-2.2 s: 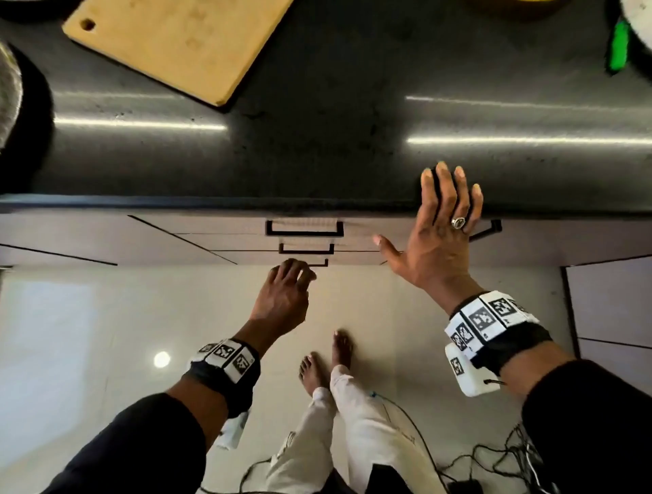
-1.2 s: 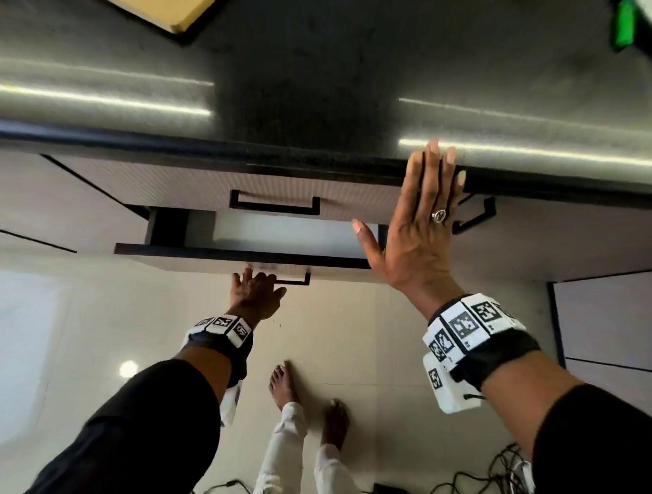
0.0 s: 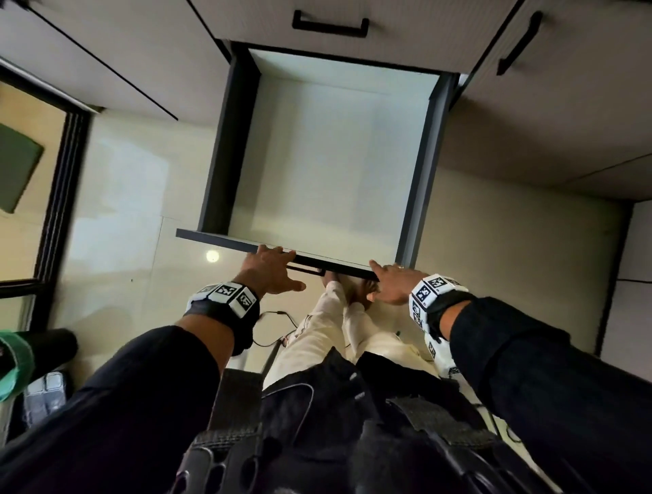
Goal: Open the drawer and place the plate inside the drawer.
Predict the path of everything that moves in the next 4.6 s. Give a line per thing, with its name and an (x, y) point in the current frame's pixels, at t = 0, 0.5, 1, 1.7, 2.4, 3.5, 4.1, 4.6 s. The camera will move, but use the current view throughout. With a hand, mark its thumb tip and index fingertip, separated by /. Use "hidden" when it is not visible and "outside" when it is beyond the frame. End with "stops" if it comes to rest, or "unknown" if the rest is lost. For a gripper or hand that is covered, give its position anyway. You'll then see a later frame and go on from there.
kitchen drawer with black handle: (326, 178) (330, 214) stops
black marble-patterned plate: outside outside outside outside (225, 131) (300, 132) (297, 133) (267, 115)
left hand: (306, 285)/(294, 250) (227, 107)/(220, 95) outside outside (133, 83)/(140, 79) (214, 167)/(225, 109) (216, 164)/(225, 109) (176, 18)/(178, 8)
right hand: (367, 295)/(372, 260) (300, 99)/(304, 72) outside outside (251, 87)/(259, 96) (319, 139)/(328, 147) (311, 161)/(338, 156) outside

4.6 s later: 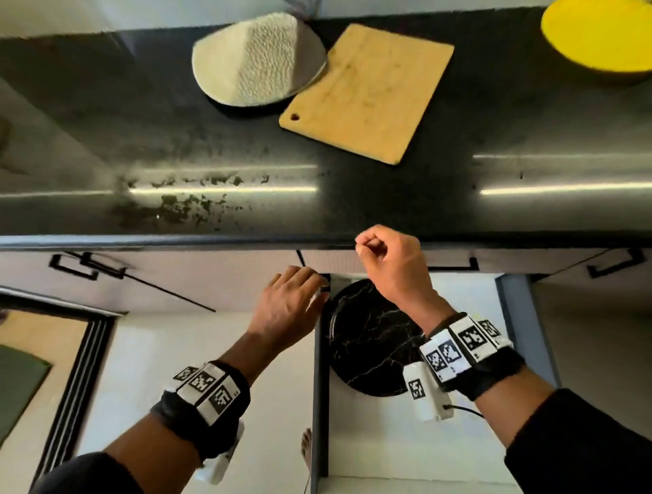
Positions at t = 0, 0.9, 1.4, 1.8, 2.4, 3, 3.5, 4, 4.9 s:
cream and brown patterned plate: (259, 60) (258, 58) (250, 56) (233, 108) (368, 370) (389, 329) (378, 327) (373, 312) (373, 312)
left hand: (329, 301)/(326, 289) (257, 92)/(260, 104) (235, 85)/(234, 81) (179, 152)/(184, 143) (275, 362)/(276, 355) (346, 369)/(337, 357) (334, 390)/(328, 353) (334, 395)/(332, 363) outside
right hand: (362, 252)/(360, 249) (313, 220)/(364, 153) (315, 222)/(363, 155) (319, 195)/(363, 155) (446, 356)/(433, 341) (421, 361)/(429, 352) (409, 361)/(416, 359) (420, 365)/(427, 357) outside

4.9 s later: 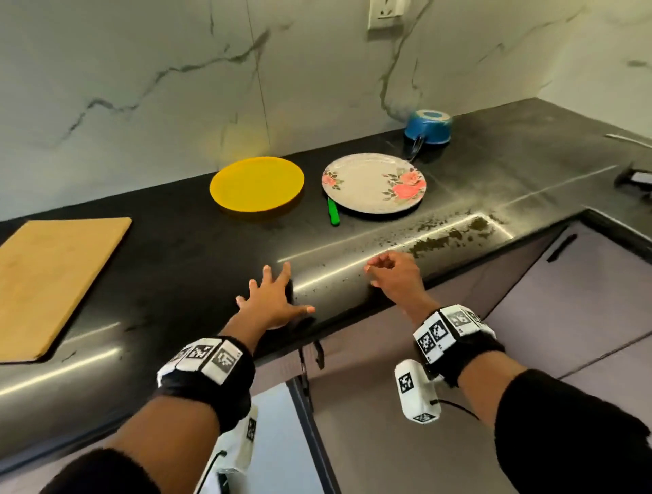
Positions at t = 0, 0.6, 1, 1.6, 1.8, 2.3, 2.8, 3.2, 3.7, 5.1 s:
white plate with pink roses: (374, 183) (377, 178) (376, 169) (378, 172) (372, 182) (287, 332) outside outside outside outside
left hand: (312, 312)/(288, 262) (318, 311)/(299, 250) (323, 308)/(301, 249) (325, 307)/(300, 250) (325, 309)/(299, 250) (183, 320)/(202, 326) outside outside outside (239, 325)/(204, 288)
right hand: (365, 268)/(369, 268) (384, 201)/(387, 206) (385, 202)/(391, 196) (386, 187)/(390, 182) (393, 204)/(395, 196) (366, 281)/(361, 276) outside outside outside/(208, 485) (311, 286)/(311, 284)

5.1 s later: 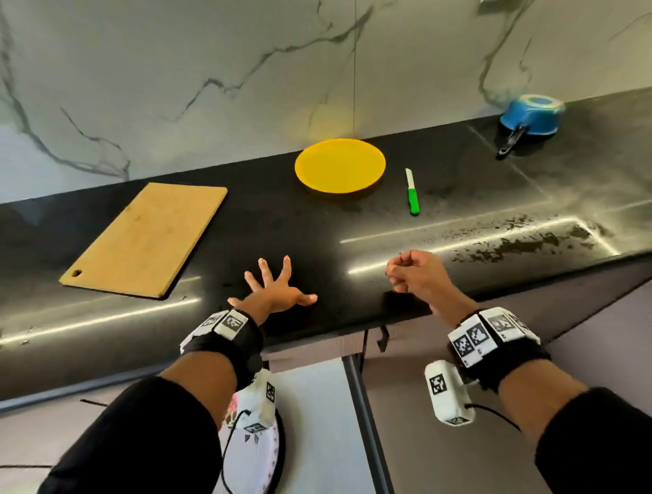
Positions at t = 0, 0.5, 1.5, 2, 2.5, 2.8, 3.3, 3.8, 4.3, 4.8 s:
yellow plate: (339, 166) (340, 165) (341, 162) (300, 212) (231, 442) outside (218, 449) stops
left hand: (318, 298)/(288, 260) (318, 301)/(287, 253) (321, 301)/(289, 252) (322, 292)/(280, 254) outside/(174, 473) outside outside outside (360, 387)/(355, 387) (546, 280)/(530, 270)
right hand: (390, 273)/(390, 271) (345, 187)/(349, 194) (351, 184)/(360, 181) (356, 223)/(356, 223) (300, 417)/(296, 411) (266, 483)/(266, 479) (253, 453)/(259, 452) (238, 460)/(239, 449) (397, 381)/(395, 367) (601, 268)/(604, 269)

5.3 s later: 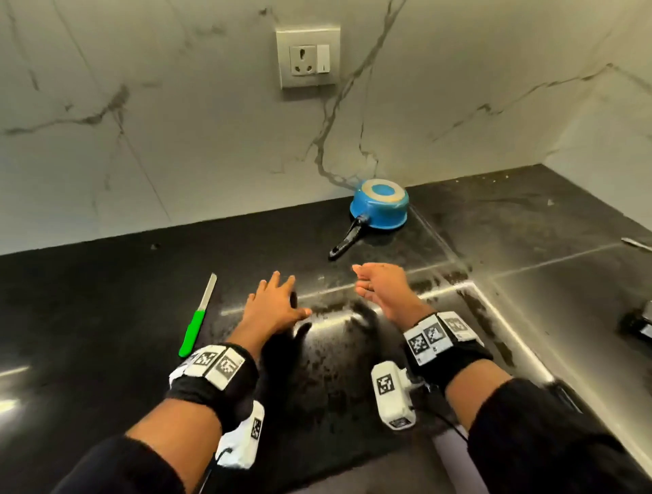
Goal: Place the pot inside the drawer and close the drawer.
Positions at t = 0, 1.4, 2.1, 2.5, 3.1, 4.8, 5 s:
blue pot with black handle: (380, 204) outside outside outside outside outside outside
left hand: (311, 311)/(291, 274) outside outside outside outside outside outside
right hand: (352, 270)/(355, 267) outside outside outside outside outside outside

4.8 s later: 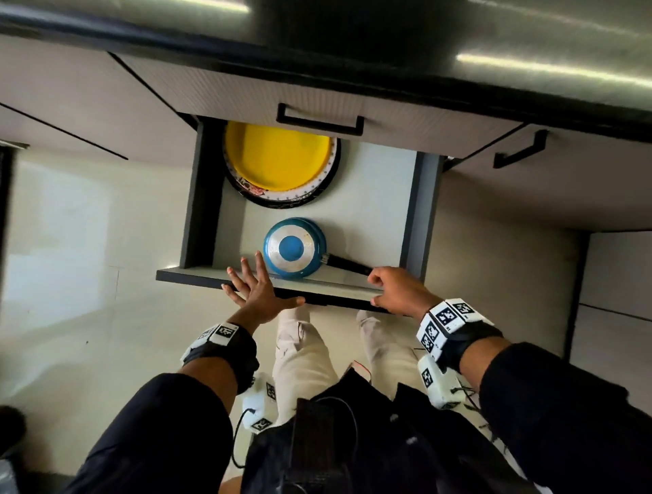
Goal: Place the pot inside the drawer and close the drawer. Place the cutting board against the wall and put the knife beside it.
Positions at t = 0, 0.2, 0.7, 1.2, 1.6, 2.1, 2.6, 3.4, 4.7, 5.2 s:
kitchen drawer with black handle: (311, 219) (308, 216) (314, 187) (319, 149) (317, 154) (304, 142) (304, 142) hidden hidden hidden
left hand: (309, 298)/(259, 253) (314, 277)/(263, 233) (296, 195)/(220, 182) (250, 147)/(251, 138) (261, 137)/(265, 133) (309, 121)/(313, 115) outside outside unknown
right hand: (373, 302)/(369, 284) (363, 284)/(363, 277) (350, 217)/(361, 220) (356, 186)/(366, 163) (358, 163)/(369, 152) (326, 124)/(327, 108) outside outside outside outside

